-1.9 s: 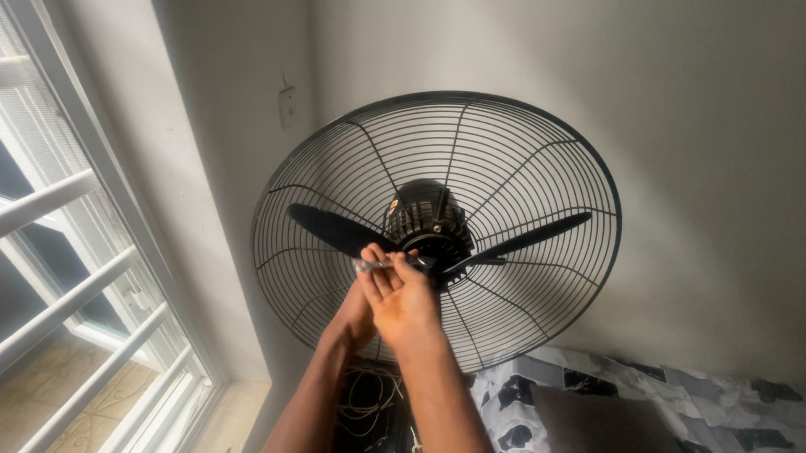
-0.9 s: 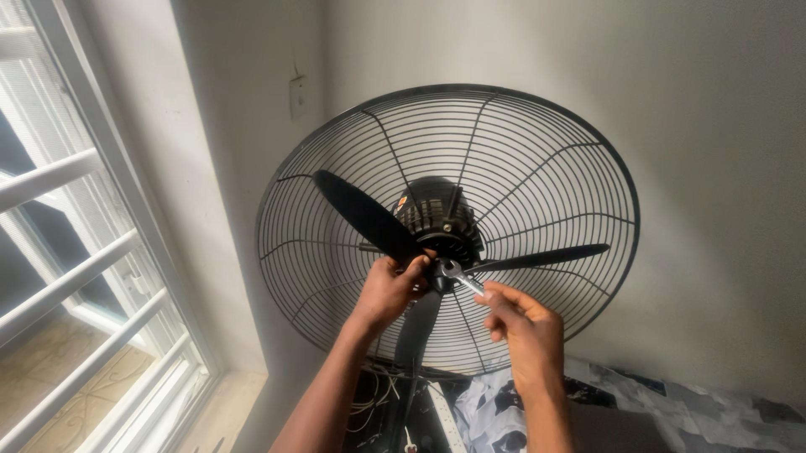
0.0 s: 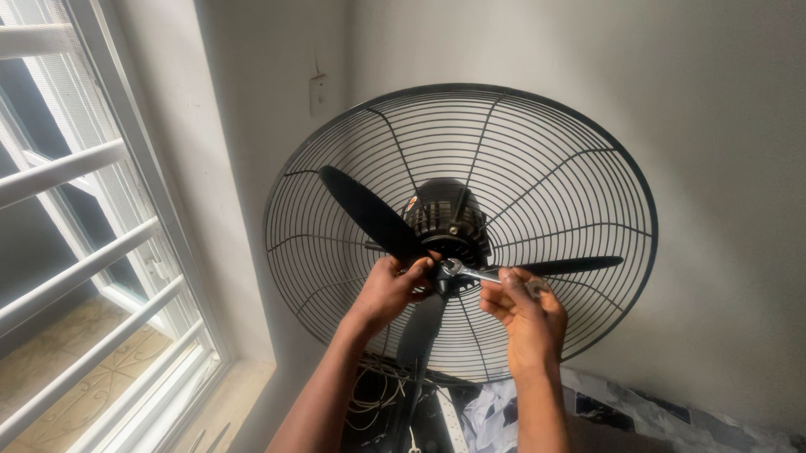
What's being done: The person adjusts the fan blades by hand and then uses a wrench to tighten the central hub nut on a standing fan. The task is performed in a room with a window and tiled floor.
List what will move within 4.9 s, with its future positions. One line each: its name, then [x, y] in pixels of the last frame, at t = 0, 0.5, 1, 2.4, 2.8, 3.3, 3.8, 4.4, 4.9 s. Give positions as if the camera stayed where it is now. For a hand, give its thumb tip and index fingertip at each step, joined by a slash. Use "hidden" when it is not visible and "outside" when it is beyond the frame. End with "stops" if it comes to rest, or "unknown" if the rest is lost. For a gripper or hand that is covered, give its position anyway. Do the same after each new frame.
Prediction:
silver open-ended wrench: [485, 276] [444, 293] [466, 291] [426, 290] [487, 283] [477, 282] [476, 283] [427, 279] [474, 281]
right hand: [507, 273]/[507, 273] [441, 306]/[444, 307] [467, 306]/[471, 292] [432, 282]/[418, 278] [491, 296]/[492, 287] [483, 289]/[482, 280] [481, 292]/[482, 284] [432, 297]/[439, 279] [479, 293]/[478, 282]

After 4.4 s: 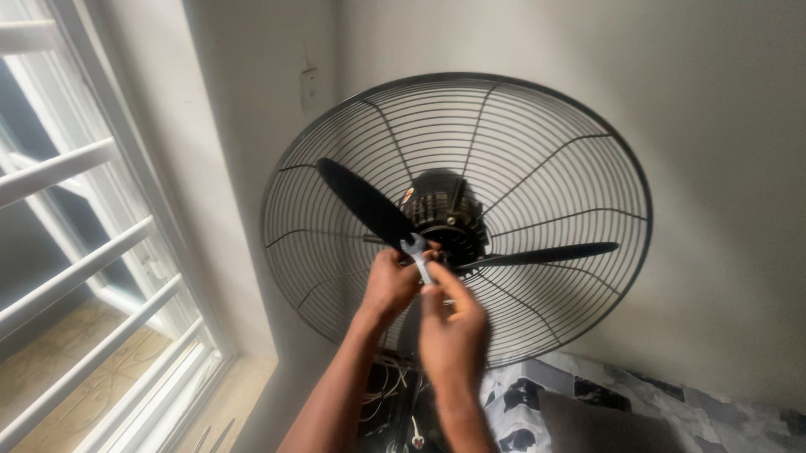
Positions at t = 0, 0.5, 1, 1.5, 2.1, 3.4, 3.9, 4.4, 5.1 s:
silver open-ended wrench: [424, 271] [470, 270] [469, 272] [471, 280] [471, 275] [446, 289] [419, 263] [465, 277] [471, 281]
left hand: [430, 256]/[434, 255] [427, 257]/[434, 251] [430, 258]/[436, 251] [430, 257]/[437, 249] [428, 257]/[435, 250] [421, 250]/[430, 258] [399, 234]/[414, 263] [401, 222]/[406, 212] [395, 221]/[400, 210]
right hand: [430, 288]/[436, 270] [476, 282]/[474, 271] [472, 282]/[472, 268] [476, 295]/[476, 278] [475, 289]/[475, 274] [440, 291]/[453, 280] [412, 256]/[403, 259] [471, 292]/[471, 286] [474, 292]/[475, 280]

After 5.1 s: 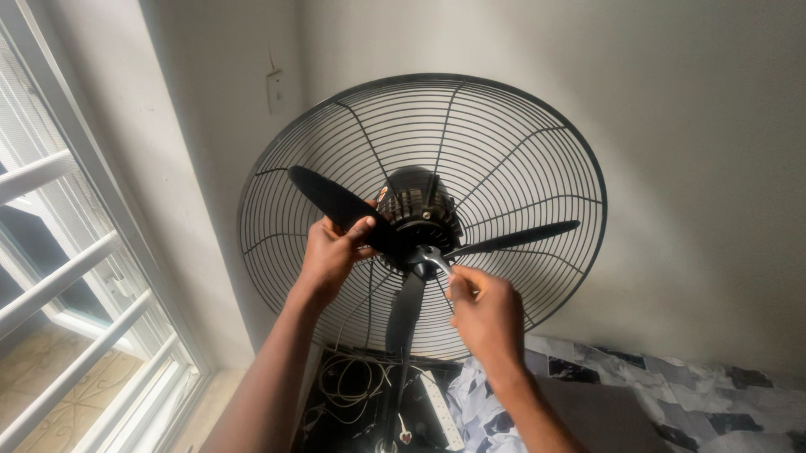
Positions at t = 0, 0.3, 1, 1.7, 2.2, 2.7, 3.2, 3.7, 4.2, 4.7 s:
silver open-ended wrench: [448, 272] [410, 278] [468, 260] [456, 266] [411, 284] [412, 270] [465, 264] [456, 257] [388, 255] [462, 261]
left hand: [371, 218]/[375, 207] [369, 218]/[374, 206] [370, 221]/[378, 213] [369, 219]/[378, 211] [370, 220]/[378, 213] [370, 222]/[378, 220] stops
right hand: [451, 282]/[452, 271] [400, 280]/[408, 273] [475, 270]/[476, 260] [459, 271]/[463, 258] [404, 294]/[416, 283] [402, 292]/[403, 284] [474, 268]/[471, 259] [463, 265]/[461, 260] [375, 255]/[364, 255] [466, 264]/[465, 262]

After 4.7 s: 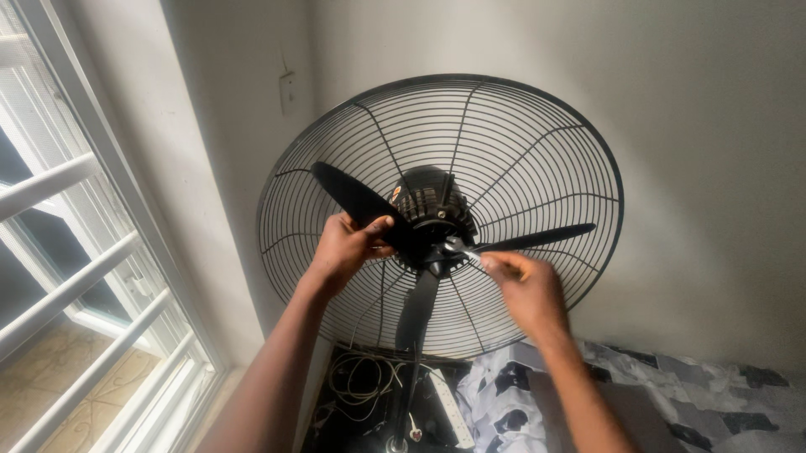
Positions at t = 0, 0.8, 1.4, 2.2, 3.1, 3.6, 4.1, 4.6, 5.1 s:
silver open-ended wrench: [479, 258] [470, 256] [386, 274] [477, 254] [407, 258] [491, 256] [470, 261] [472, 261] [438, 281]
right hand: [482, 261]/[480, 259] [472, 259]/[474, 262] [389, 275]/[386, 270] [473, 255]/[478, 263] [405, 256]/[397, 259] [492, 260]/[491, 252] [474, 264]/[475, 259] [476, 266]/[476, 259] [437, 282]/[436, 278]

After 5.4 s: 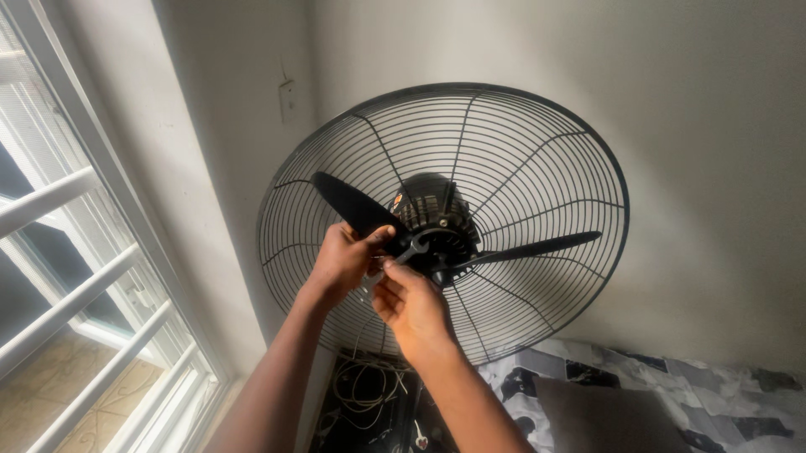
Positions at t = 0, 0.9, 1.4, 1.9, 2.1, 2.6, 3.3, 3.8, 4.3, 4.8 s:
silver open-ended wrench: [393, 266] [475, 265] [469, 277] [407, 280] [397, 282] [476, 263] [470, 263] [467, 268] [412, 280] [442, 262]
right hand: [392, 267]/[386, 269] [474, 270]/[480, 266] [479, 289]/[472, 273] [397, 279]/[395, 278] [385, 284]/[390, 283] [476, 269]/[479, 262] [469, 268]/[471, 262] [470, 271]/[471, 266] [404, 285]/[402, 282] [452, 279]/[450, 268]

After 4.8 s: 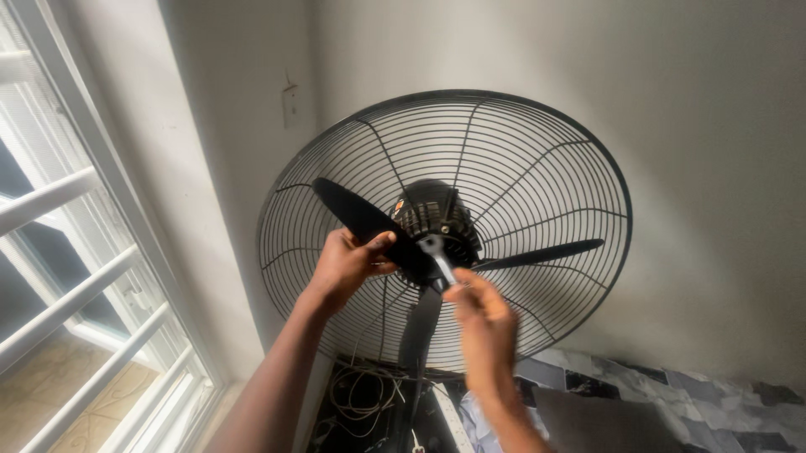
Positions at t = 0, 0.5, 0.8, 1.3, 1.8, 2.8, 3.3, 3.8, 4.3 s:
silver open-ended wrench: [447, 271] [487, 279] [482, 271] [480, 275] [481, 277] [477, 271] [475, 277] [463, 288] [388, 264]
right hand: [458, 288]/[455, 277] [490, 281]/[491, 276] [487, 278]/[486, 272] [489, 277]/[487, 272] [489, 278]/[485, 275] [483, 271]/[484, 269] [480, 280]/[479, 277] [470, 296]/[466, 284] [377, 277]/[382, 268]

